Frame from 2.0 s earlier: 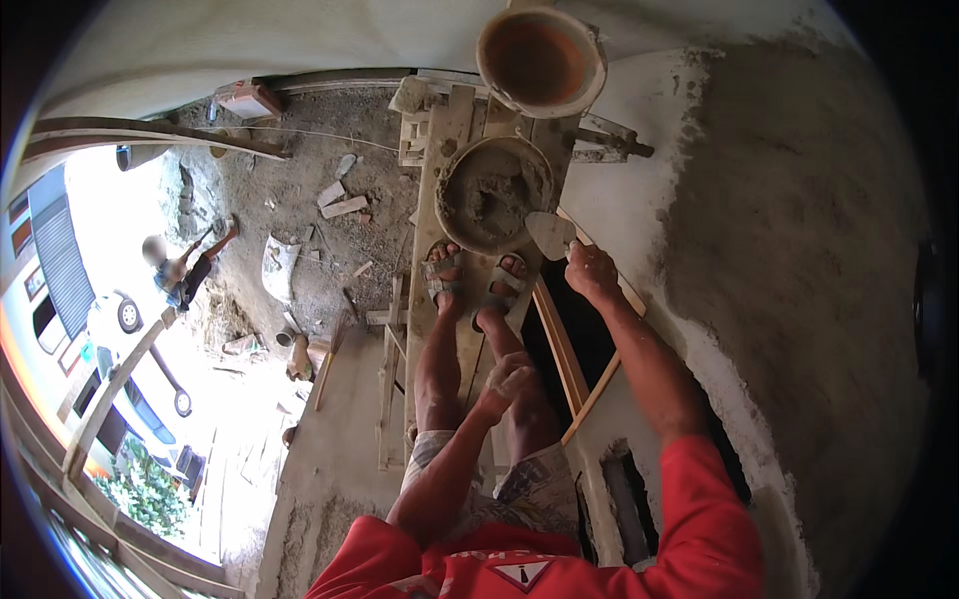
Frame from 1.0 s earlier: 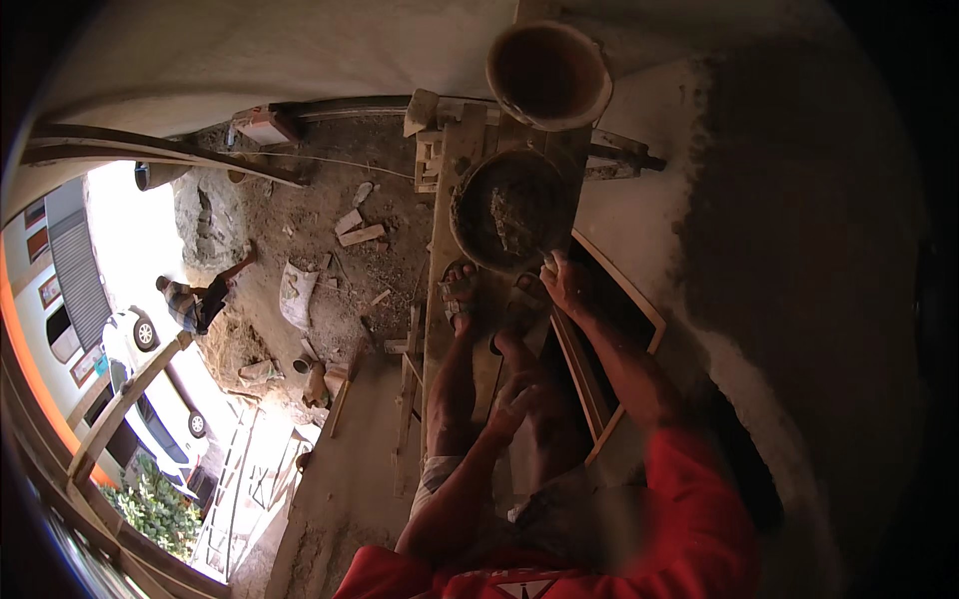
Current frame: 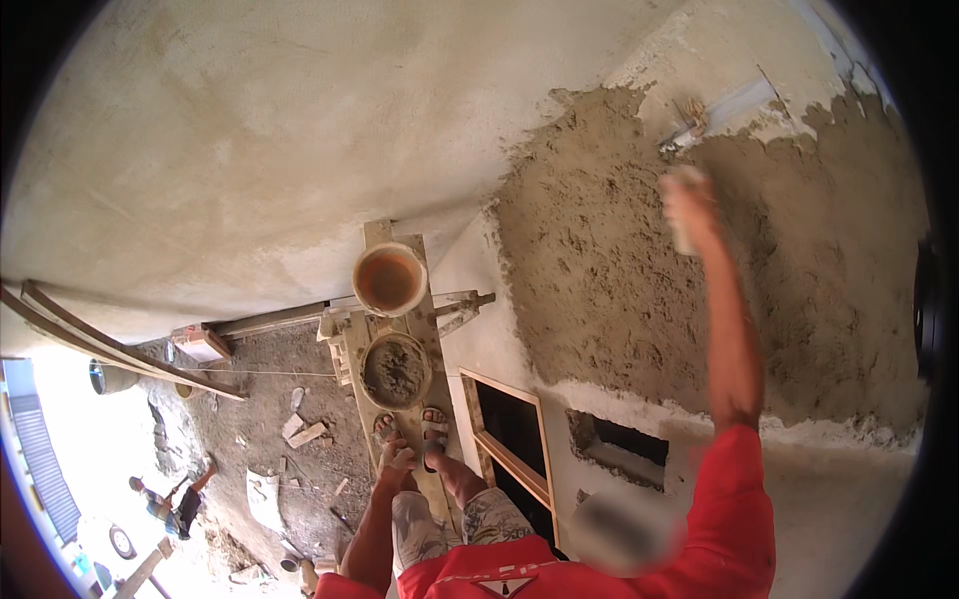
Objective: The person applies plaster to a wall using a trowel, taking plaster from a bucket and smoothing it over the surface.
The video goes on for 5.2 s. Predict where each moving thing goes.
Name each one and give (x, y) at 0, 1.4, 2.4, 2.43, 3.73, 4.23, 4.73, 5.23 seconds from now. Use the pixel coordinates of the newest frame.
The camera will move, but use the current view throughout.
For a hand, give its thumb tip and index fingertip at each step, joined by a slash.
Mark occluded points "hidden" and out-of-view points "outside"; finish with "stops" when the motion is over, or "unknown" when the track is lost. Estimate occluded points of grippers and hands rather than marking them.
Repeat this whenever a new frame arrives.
metal trowel with wooden handle: (677, 162) (404, 386) (448, 248) (453, 232) (577, 148) (637, 164) (562, 183) (549, 277)
left hand: (409, 452)/(403, 440) (451, 491)/(454, 486) (420, 460)/(418, 452) (415, 459)/(415, 451) (367, 496)/(359, 489) (375, 465)/(366, 455) (358, 468)/(352, 460) (366, 466)/(361, 458)
right hand: (666, 180)/(678, 170) (411, 402)/(414, 396) (487, 276)/(490, 257) (497, 258)/(498, 242) (579, 169)/(585, 172) (638, 198)/(651, 188) (634, 218)/(610, 187) (564, 315)/(570, 310)

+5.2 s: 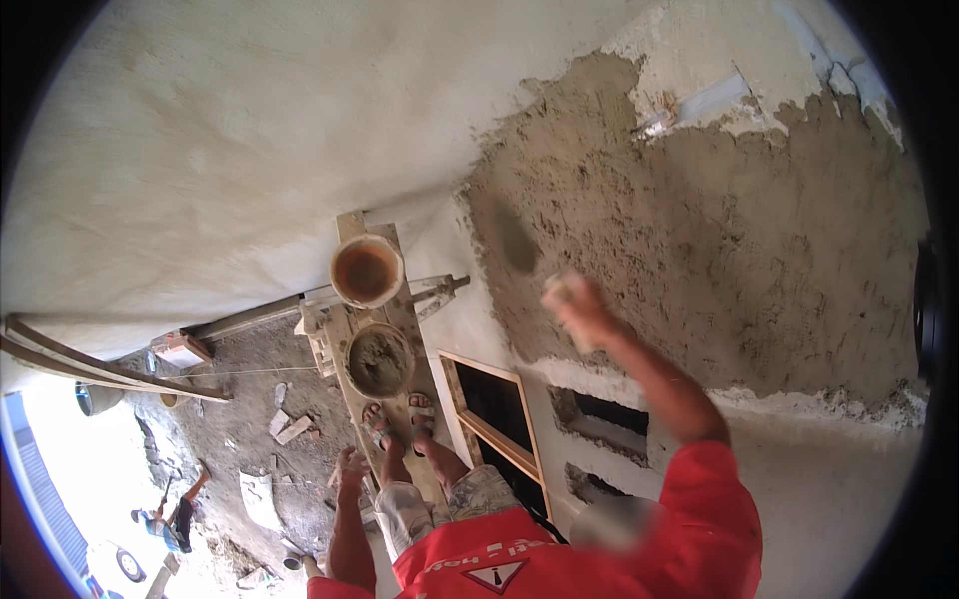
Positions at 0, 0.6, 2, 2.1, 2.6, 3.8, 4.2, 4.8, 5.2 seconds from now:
metal trowel with wooden handle: (530, 264) (419, 375) (426, 306) (451, 245) (731, 61) (402, 349) (385, 359) (404, 360) (424, 325)
left hand: (359, 454)/(353, 447) (441, 459)/(443, 453) (422, 447)/(416, 437) (407, 445)/(401, 433) (380, 438)/(371, 426) (434, 453)/(436, 446) (434, 448)/(435, 441) (433, 445)/(435, 437) (418, 446)/(416, 437)
right hand: (547, 299)/(552, 295) (428, 378)/(433, 376) (453, 333)/(458, 314) (490, 284)/(493, 263) (709, 74)/(719, 74) (414, 355)/(418, 351) (394, 369)/(397, 363) (415, 380)/(421, 368) (447, 351)/(453, 335)

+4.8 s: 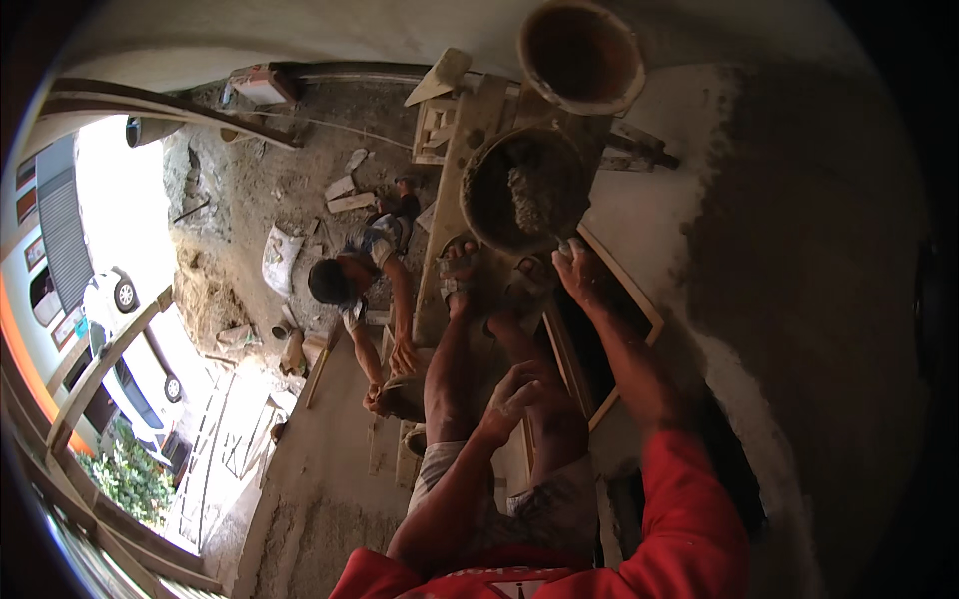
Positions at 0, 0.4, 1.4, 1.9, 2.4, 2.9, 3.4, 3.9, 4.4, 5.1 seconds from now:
metal trowel with wooden handle: (545, 217) (700, 223) hidden (650, 402) (569, 165) (536, 215) (523, 216) (510, 232) (542, 238) hidden
left hand: (534, 384)/(539, 367) (508, 368)/(511, 350) (390, 346)/(387, 325) (463, 354)/(464, 331) (453, 256)/(443, 233) (482, 226)/(445, 192) (497, 257)/(467, 216) (453, 288)/(426, 258) (426, 317)/(415, 299) (383, 307)/(373, 284)
right hand: (548, 255)/(561, 242) (709, 302)/(721, 274) unknown

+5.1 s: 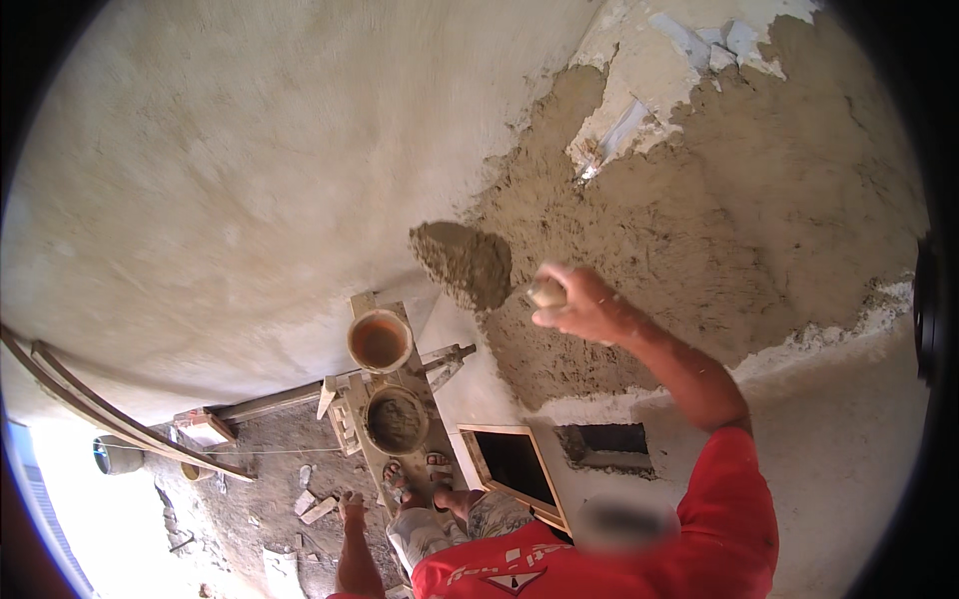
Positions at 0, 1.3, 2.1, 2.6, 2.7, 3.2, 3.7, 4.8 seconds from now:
metal trowel with wooden handle: (491, 282) (618, 71) (497, 433) (544, 504) (542, 511) (530, 481) (467, 416) (441, 428)
dark plaster bucket with wire handle: (394, 421) (394, 421) (394, 421) (399, 421) (392, 423) (410, 413) (430, 444) (413, 416)
left hand: (359, 492)/(351, 488) (367, 508)/(358, 503) (403, 479)/(397, 473) (386, 448)/(371, 445) (376, 439)/(364, 437) (397, 433)/(388, 433) (408, 472)/(399, 466) (393, 459)/(388, 451)
right hand: (540, 317)/(541, 294) (634, 74)/(630, 80) (520, 448)/(521, 431) (558, 517)/(562, 518) (556, 520)/(560, 521) (541, 492)/(546, 492) (491, 433)/(490, 424) (474, 445)/(476, 428)

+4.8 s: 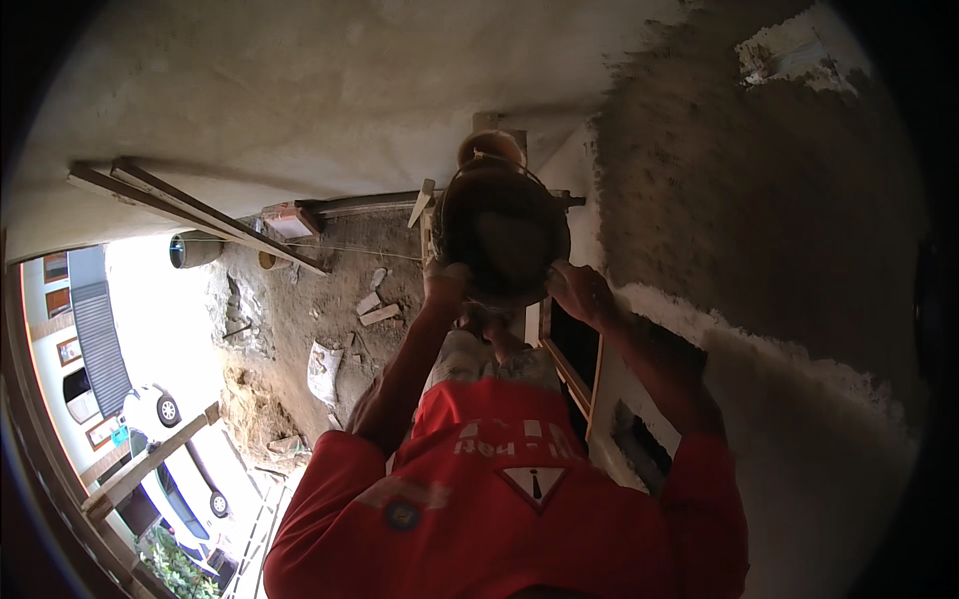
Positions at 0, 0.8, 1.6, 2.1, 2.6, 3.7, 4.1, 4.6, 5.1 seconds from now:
metal trowel with wooden handle: (524, 255) (548, 203) hidden (680, 130) (629, 157) hidden hidden (671, 119) (617, 161)
dark plaster bucket with wire handle: (502, 234) (458, 197) (460, 168) (556, 132) (631, 139) (529, 129) (515, 133) (588, 129) (623, 144)
left hand: (466, 271)/(464, 262) (423, 237)/(419, 231) (418, 204)/(411, 192) (504, 136)/(509, 126) (585, 124)/(597, 117) (485, 135)/(491, 122) (466, 146)/(469, 134) (540, 115)/(554, 103) (574, 120)/(586, 104)
right hand: (550, 285)/(559, 269) (604, 233)/(605, 203) unknown

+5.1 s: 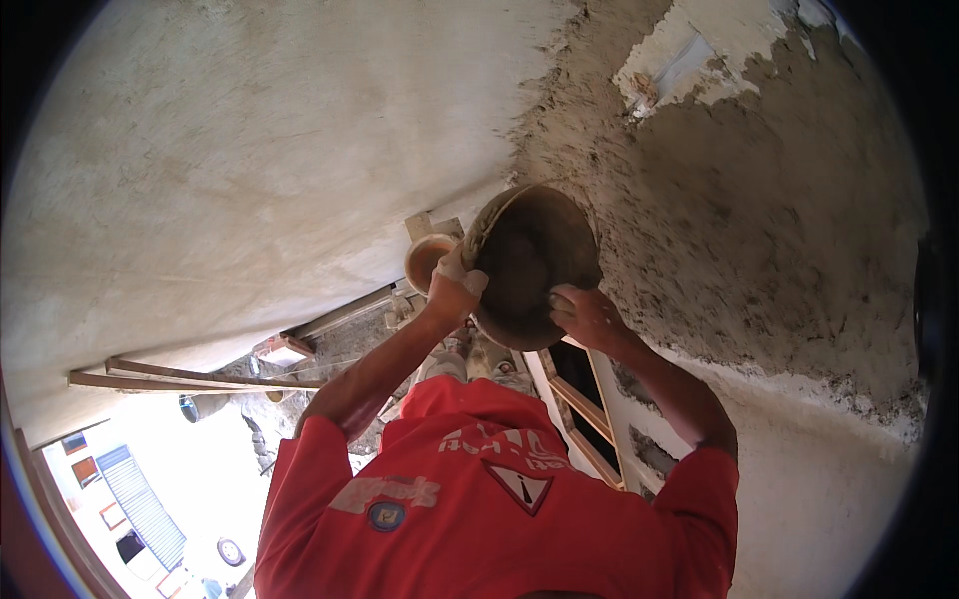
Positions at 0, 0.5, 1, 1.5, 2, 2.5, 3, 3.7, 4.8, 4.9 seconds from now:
metal trowel with wooden handle: (530, 285) (559, 252) outside hidden (586, 207) (529, 249) (558, 216) hidden (557, 270) (543, 282)
dark plaster bucket with wire handle: (530, 267) (515, 260) (453, 266) (452, 271) (505, 247) (531, 239) (508, 246) (465, 258) (550, 250) (550, 259)
left hand: (479, 274)/(484, 247) (462, 280)/(467, 252) (410, 296)/(410, 269) (410, 299)/(410, 277) (455, 258)/(456, 232) (482, 252)/(483, 215) (454, 263)/(457, 236) (419, 282)/(420, 258) (503, 248)/(508, 208) (502, 254)/(504, 214)
right hand: (554, 311)/(555, 294) (588, 290)/(593, 265) (783, 17)/outside unknown

